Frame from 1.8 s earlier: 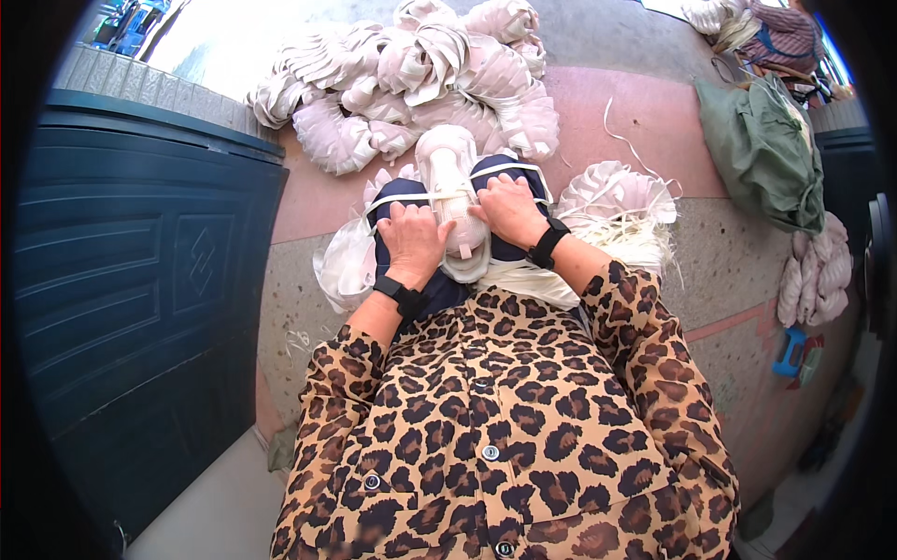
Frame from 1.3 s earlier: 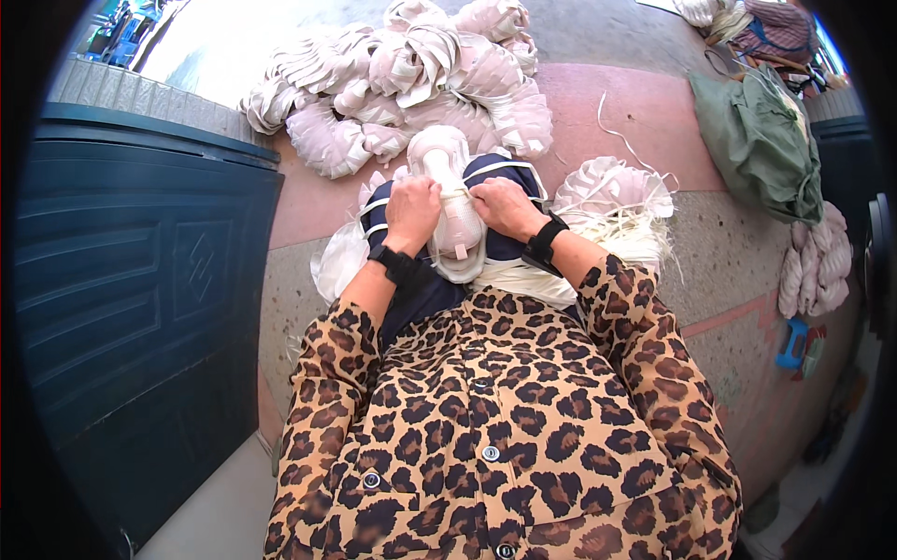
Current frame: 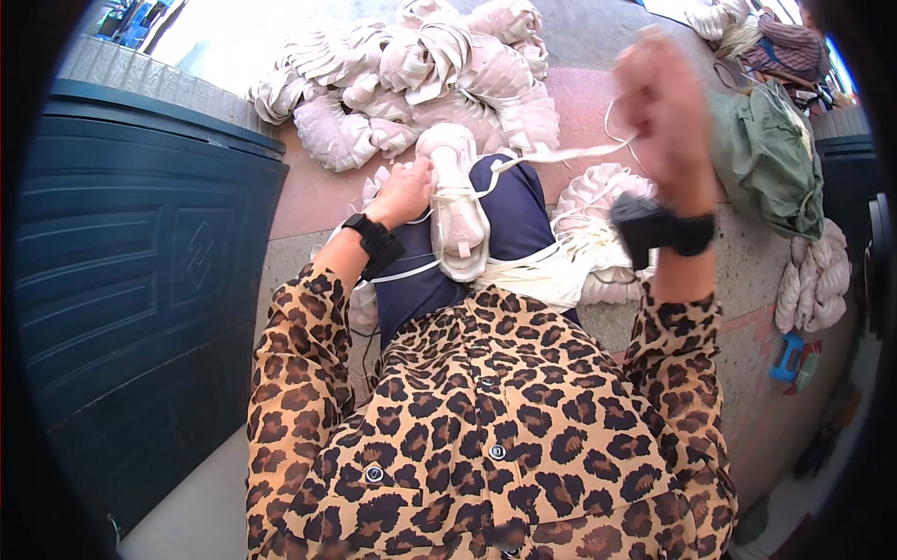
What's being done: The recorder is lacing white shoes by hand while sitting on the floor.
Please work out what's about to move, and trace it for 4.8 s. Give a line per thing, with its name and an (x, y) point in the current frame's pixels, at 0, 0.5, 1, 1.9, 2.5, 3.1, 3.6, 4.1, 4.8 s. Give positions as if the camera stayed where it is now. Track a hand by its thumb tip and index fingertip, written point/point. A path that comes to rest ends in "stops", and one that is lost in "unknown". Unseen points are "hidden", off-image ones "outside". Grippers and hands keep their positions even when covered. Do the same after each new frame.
white shoelace: (512, 162) (457, 188) (479, 171) (488, 186) (440, 203) (455, 198) (456, 196) (460, 193) (486, 189)
left hand: (428, 186)/(429, 169) (422, 178)/(420, 158) (415, 189)/(416, 170) (443, 205)/(439, 207) (295, 174)/(305, 166) (451, 215)/(446, 218) (446, 213)/(447, 213) (460, 209)/(463, 213) (477, 196)/(471, 190)
right hand: (650, 42)/(634, 61) (451, 212)/(452, 213) (618, 93)/(634, 127) (742, 106)/(735, 122) (487, 207)/(499, 210) (488, 203)/(500, 206) (475, 208)/(473, 184) (477, 205)/(473, 185) (518, 145)/(516, 148)

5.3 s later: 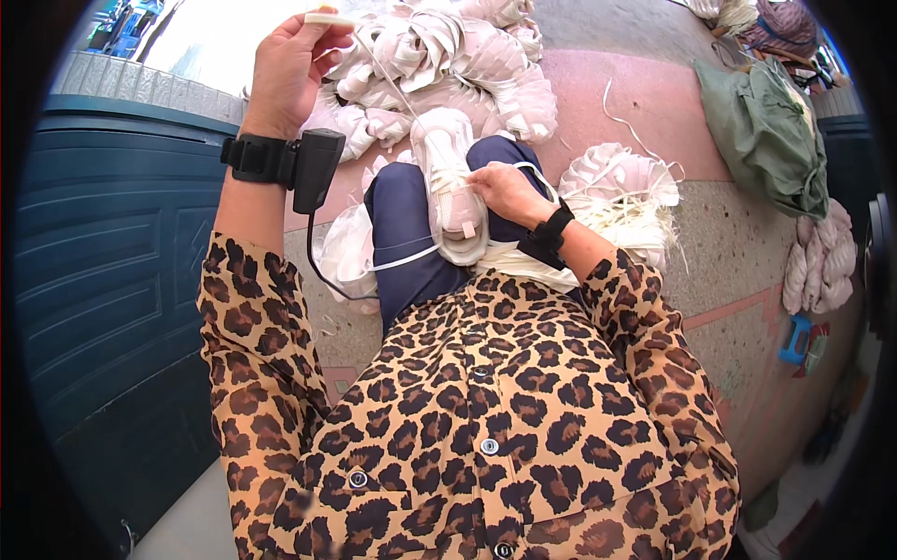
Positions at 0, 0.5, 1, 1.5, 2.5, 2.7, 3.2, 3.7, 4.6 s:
white shoelace: (444, 175) (441, 169) (446, 178) (446, 184) (439, 195) stops
left hand: (324, 15)/(335, 12) (332, 59)/(331, 48) (434, 192)/(436, 159) (384, 199)/(387, 189) (388, 215)/(379, 197) (401, 216)/(403, 216) (423, 216)/(416, 199) (425, 217)/(420, 199) (424, 208)/(421, 210)
right hand: (475, 184)/(473, 183) (465, 185)/(464, 186) (451, 187)/(453, 180) (466, 156)/(465, 160) (476, 196)/(466, 189) (465, 196)/(456, 188) (474, 194)/(463, 188) (457, 196)/(451, 189) (469, 195)/(449, 183)

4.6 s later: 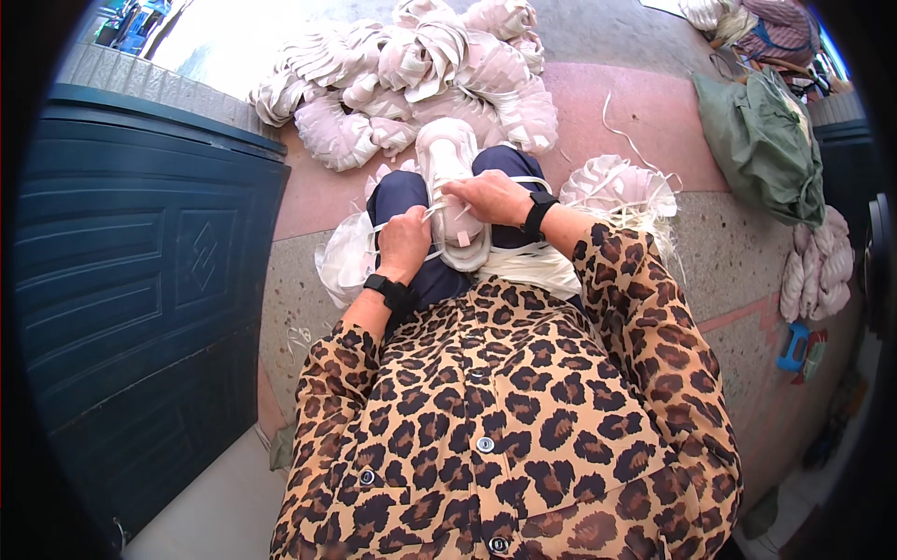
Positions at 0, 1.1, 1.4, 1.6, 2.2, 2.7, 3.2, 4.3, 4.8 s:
white shoelace: (439, 200) (447, 196) (446, 197) (451, 193) (450, 194) (453, 193) (453, 190) (500, 163) (484, 187)
left hand: (427, 215)/(424, 218) (249, 213)/(259, 218) (231, 196)/(238, 193) (367, 199)/(369, 202) (425, 213)/(422, 216) (435, 209)/(425, 211) (437, 221)/(430, 210) (486, 178)/(480, 158) (421, 193)/(427, 168)
right hand: (471, 203)/(452, 191) (523, 165)/(522, 178) (498, 203)/(487, 188) (493, 200)/(490, 204) (482, 204)/(484, 205) (484, 198)/(490, 195) (489, 205)/(492, 199) (527, 104)/(532, 100) (690, 52)/(673, 41)

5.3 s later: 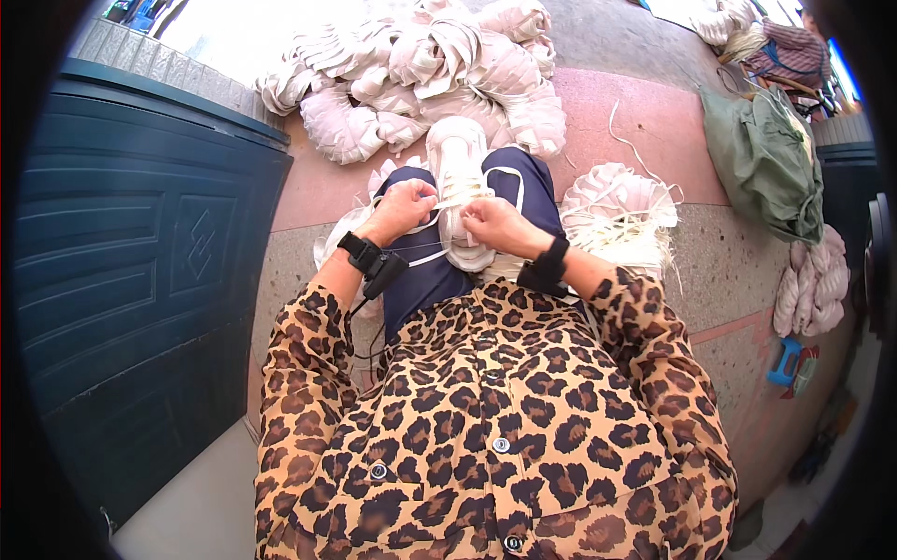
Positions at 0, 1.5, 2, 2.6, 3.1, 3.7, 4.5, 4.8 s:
left hand: (436, 204)/(433, 201) (391, 158)/(405, 170) (424, 220)/(424, 225) (431, 220)/(431, 225) (441, 220)/(437, 221) (444, 214)/(439, 202) (441, 220)/(437, 197) (447, 223)/(449, 217)
right hand: (465, 218)/(467, 225) (615, 44)/(598, 44) (510, 207)/(507, 209) (504, 205)/(504, 208) (498, 209)/(496, 210) (497, 201)/(495, 195) (492, 214)/(491, 211) (496, 208)/(494, 206)

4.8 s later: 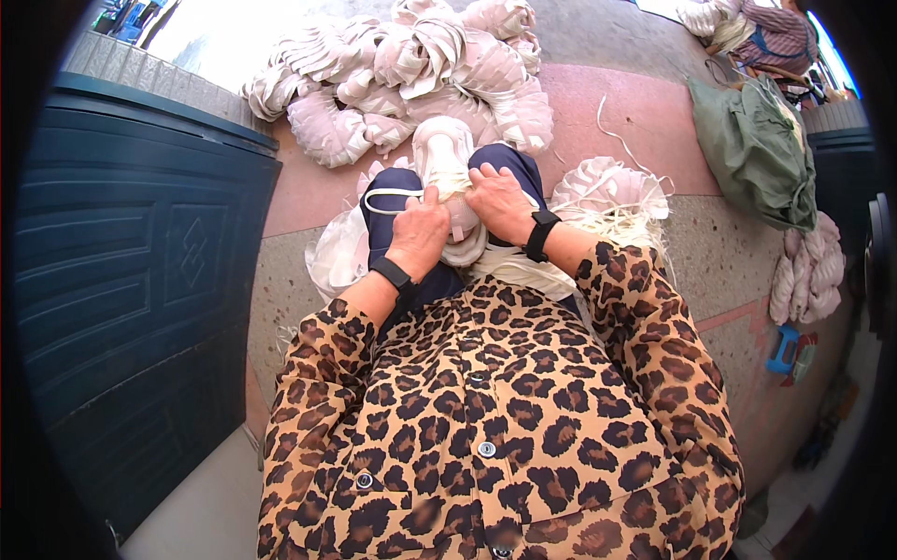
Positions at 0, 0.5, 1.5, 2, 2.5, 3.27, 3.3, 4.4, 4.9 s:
white shoelace: (446, 183) (453, 173) (486, 186) (486, 186) (486, 186) (486, 186) (486, 186) hidden hidden
white and pink shoe upper: hidden hidden (349, 234) (416, 213) (410, 184) (442, 190) (439, 189) (440, 194) (452, 188)
white shoelace: hidden hidden hidden hidden hidden hidden hidden (490, 224) (595, 155)
left hand: (434, 222)/(436, 216) (457, 148)/(454, 153) (321, 267)/(322, 273) (365, 249)/(350, 249) (365, 245)/(368, 232) (444, 255)/(438, 246) (437, 250)/(436, 245) (443, 280)/(433, 257) (458, 273)/(464, 250)
right hand: (483, 205)/(481, 203) (456, 145)/(457, 145) (545, 243)/(545, 242) (526, 248)/(527, 246) (518, 264)/(525, 259) (537, 255)/(544, 251) (538, 254)/(546, 249) (484, 234)/(469, 234) (585, 159)/(581, 145)

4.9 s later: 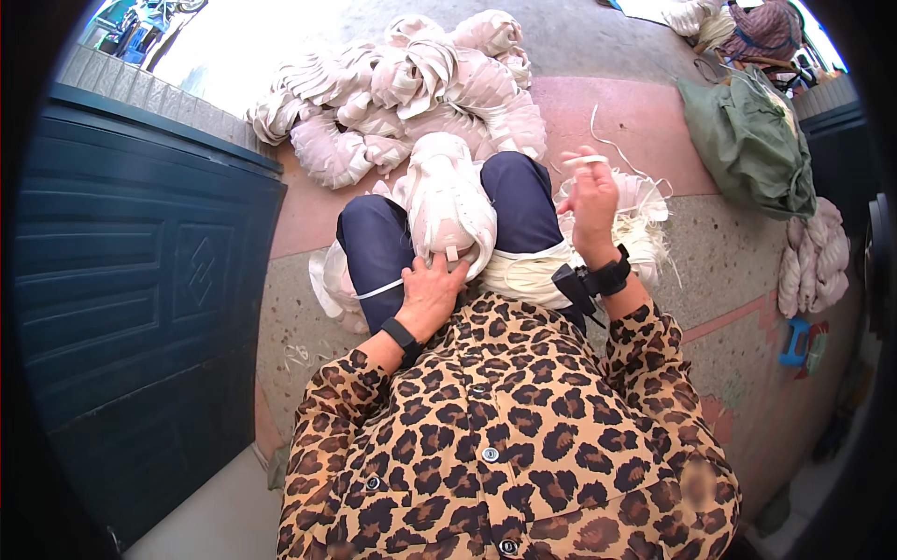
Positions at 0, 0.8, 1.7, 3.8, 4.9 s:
white shoelace: (584, 161) (490, 133) (530, 196) (446, 198) (448, 202)
left hand: (460, 286)/(465, 263) (449, 245)/(450, 244) (447, 204)/(445, 210) (196, 281)/(200, 281) (423, 210)/(422, 213)
right hand: (574, 166)/(570, 153) (483, 169)/(477, 165) (540, 121)/(526, 117) (601, 167)/(596, 168) (481, 206)/(482, 207)

